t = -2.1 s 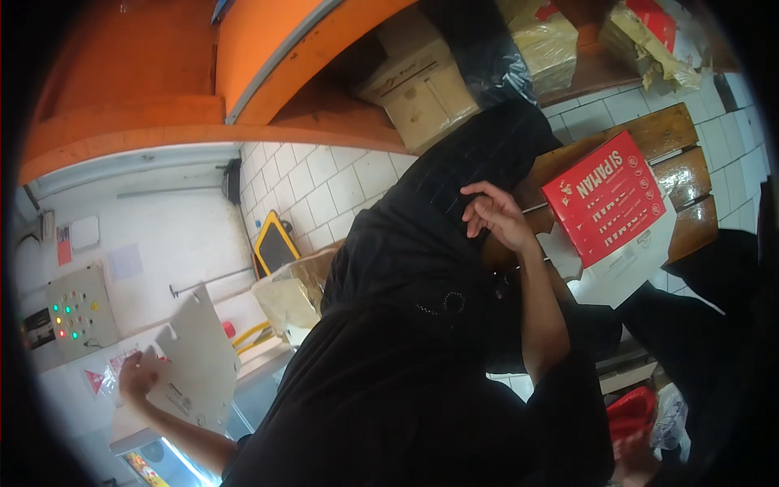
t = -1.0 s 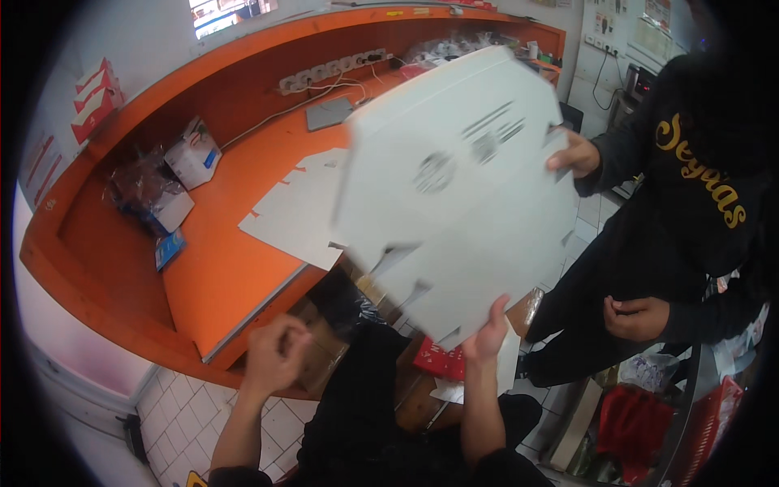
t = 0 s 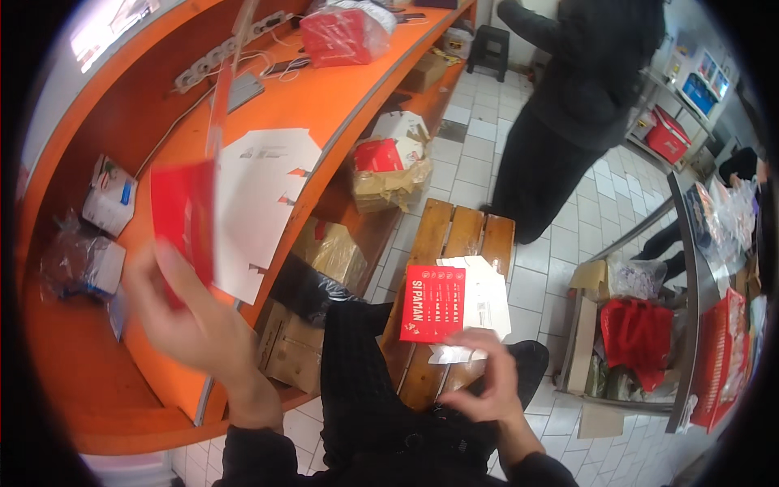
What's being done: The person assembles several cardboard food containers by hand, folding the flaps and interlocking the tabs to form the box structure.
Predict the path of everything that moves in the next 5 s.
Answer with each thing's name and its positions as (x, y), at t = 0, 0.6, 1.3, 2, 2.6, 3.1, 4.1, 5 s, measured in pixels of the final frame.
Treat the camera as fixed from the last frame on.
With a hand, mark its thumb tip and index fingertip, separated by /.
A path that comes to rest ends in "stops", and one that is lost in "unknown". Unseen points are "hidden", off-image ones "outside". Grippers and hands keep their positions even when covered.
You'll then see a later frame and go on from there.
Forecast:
red and white cardboard food box: (201, 195) (505, 349) (433, 347) (460, 329) (461, 398) (405, 322) (351, 318) (448, 323)
left hand: (163, 240)/(175, 249) (439, 337)/(447, 296) (420, 346)/(430, 317) (435, 359)/(432, 344) (391, 347)/(408, 344) (382, 304)/(386, 300) (337, 337)/(340, 316) (443, 374)/(445, 368)
right hand: (440, 392)/(461, 341) (492, 409)/(498, 376) (454, 408)/(483, 391) (469, 375)/(467, 361) (479, 342)/(487, 308) (403, 382)/(389, 334) outside/(407, 458) (463, 365)/(459, 351)

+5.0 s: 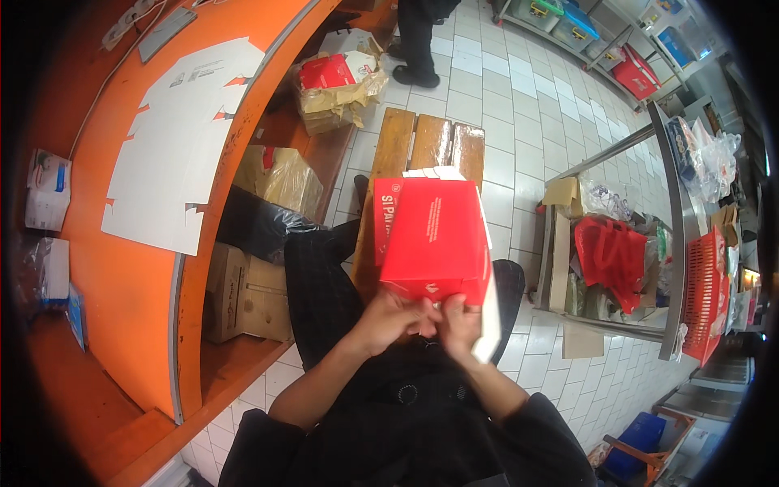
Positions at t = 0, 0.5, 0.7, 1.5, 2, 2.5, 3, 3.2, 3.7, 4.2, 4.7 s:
stack of nested red food boxes: (389, 209) (389, 209) (389, 209) (418, 213) (424, 218) (420, 220) (423, 215) (423, 215) (423, 189) (426, 155) (439, 151)
red and white cardboard food box: (438, 241) (476, 264) (487, 241) (459, 218) (455, 217) (450, 218) (454, 216) (449, 218) hidden hidden hidden
left hand: (433, 303)/(433, 296) (424, 299)/(438, 239) (443, 242)/(436, 198) (438, 255)/(431, 205) (438, 253)/(426, 204) (436, 254)/(423, 203) (437, 250)/(428, 200) (435, 255)/(427, 207) (421, 219)/(410, 183) (421, 174)/(394, 140) (382, 112)/(365, 66)
right hand: (453, 290)/(443, 274) (523, 313)/(523, 272) (522, 297)/(530, 270) (461, 261)/(454, 246) (443, 257)/(446, 232) (443, 265)/(434, 258) (444, 275)/(436, 261) (464, 240)/(461, 227) (470, 175)/(483, 172) (478, 152)/(486, 155) (468, 120)/(481, 125)

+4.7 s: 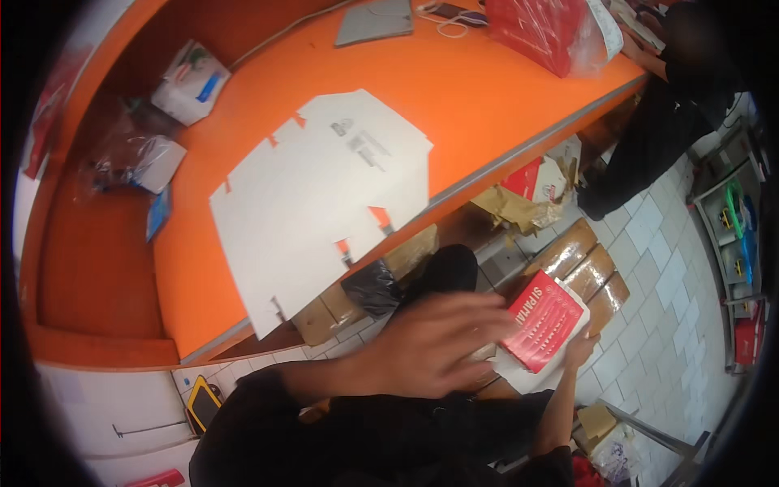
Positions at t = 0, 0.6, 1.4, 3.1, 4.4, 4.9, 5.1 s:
stack of nested red food boxes: (544, 326) (546, 333) (558, 312) stops
red and white cardboard food box: (319, 201) (330, 176) (328, 188) (520, 387) (570, 368) (551, 369) (546, 372)
left hand: (481, 362)/(509, 314) (284, 240)/(282, 232) (312, 270)/(296, 251) (527, 419)/(545, 399) (519, 361)/(537, 339) (517, 382)/(516, 375) (525, 410)/(542, 385)
right hand: (588, 321)/(595, 329) (540, 350)/(556, 346) outside (541, 444)/(567, 428) (540, 438)/(549, 422) (534, 419)/(536, 408) (520, 417)/(522, 405)

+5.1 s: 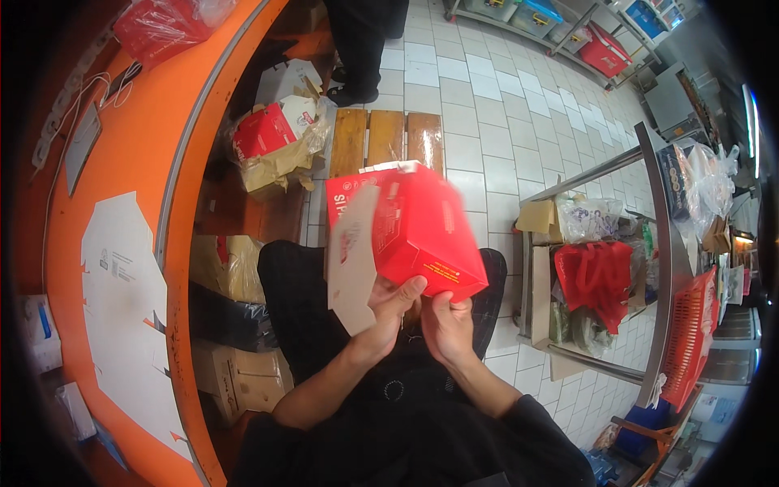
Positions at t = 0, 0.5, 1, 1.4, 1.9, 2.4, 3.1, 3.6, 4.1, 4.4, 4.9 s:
stack of nested red food boxes: (351, 195) (351, 195) (351, 195) (351, 195) (351, 195) (351, 195) (351, 195) (372, 216) (379, 217) (382, 217) (382, 222)
red and white cardboard food box: (408, 237) (413, 224) (375, 310) (400, 309) (369, 249) (410, 222) (447, 247) (436, 221) (427, 213) (427, 217) (421, 222)
left hand: (417, 284)/(407, 250) (451, 375)/(459, 290) (404, 280)/(389, 250) (391, 289)/(393, 255) (386, 272)/(381, 240) (398, 270)/(403, 269) (421, 309)/(415, 243) (411, 252)/(402, 205) (411, 253)/(398, 202) (413, 250)/(396, 202) (398, 193)/(392, 166)
right hand: (432, 291)/(423, 281) (473, 294)/(478, 288) (443, 385)/(445, 311) (440, 355)/(432, 306) (398, 319)/(400, 306) (450, 264)/(433, 248) (488, 295)/(492, 252) (435, 259)/(439, 250) (420, 256)/(415, 233) (423, 259)/(416, 252) (414, 178)/(406, 158)

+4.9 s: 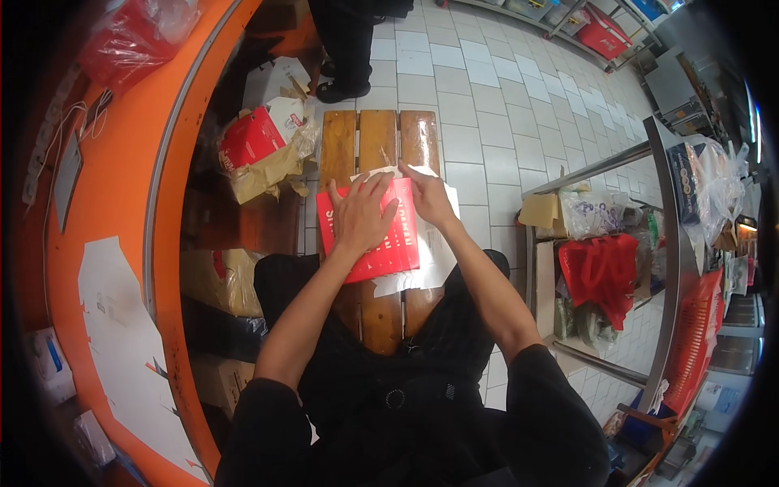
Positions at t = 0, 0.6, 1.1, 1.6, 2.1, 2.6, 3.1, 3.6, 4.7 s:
red and white cardboard food box: (128, 351) (128, 351) (128, 351) (130, 354) (289, 268) (351, 309) (362, 303) (418, 235) (424, 330)
left hand: (394, 201)/(387, 172) (392, 199)/(383, 174) (349, 250)/(336, 214) (136, 416)/(136, 414) (247, 403)/(226, 334) (393, 339)/(386, 303) (376, 326)/(371, 285) (368, 300)/(361, 272) (330, 313)/(362, 289)
right hand: (411, 182)/(403, 161) (402, 186)/(399, 174) (458, 234)/(448, 225) (433, 237)/(420, 230) (381, 413)/(345, 439) (415, 376)/(414, 327) (436, 380)/(456, 358) (482, 324)/(472, 296) (433, 301)/(441, 268)

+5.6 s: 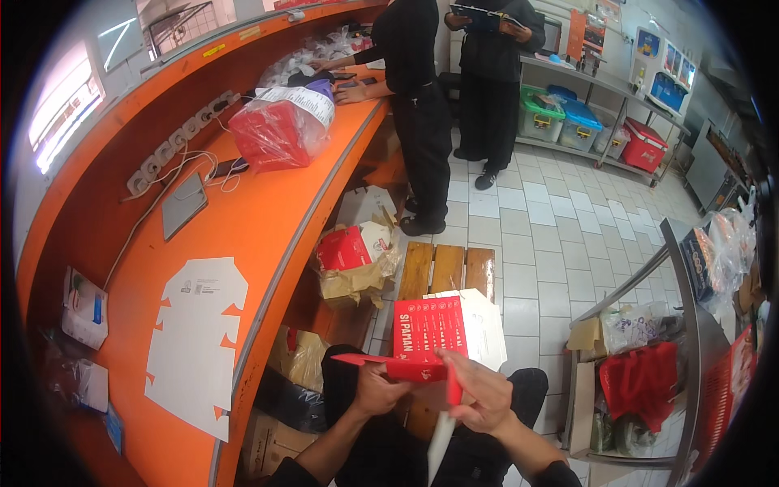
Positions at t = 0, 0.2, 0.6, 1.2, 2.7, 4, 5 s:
red and white cardboard food box: (420, 375) (411, 382) (417, 395) (426, 389) (516, 385) (484, 332) (479, 334)
left hand: (416, 381)/(416, 363) (405, 371)/(408, 351) (416, 383)/(417, 359) (415, 376)/(425, 355) (457, 407)/(469, 386) (458, 364)/(454, 320) (456, 363)/(453, 322)
right hand: (433, 416)/(446, 362) (428, 409)/(425, 370) (439, 407)/(434, 378) (442, 397)/(446, 378) (483, 382)/(481, 379) (473, 368)/(483, 361) (468, 369)/(465, 360)

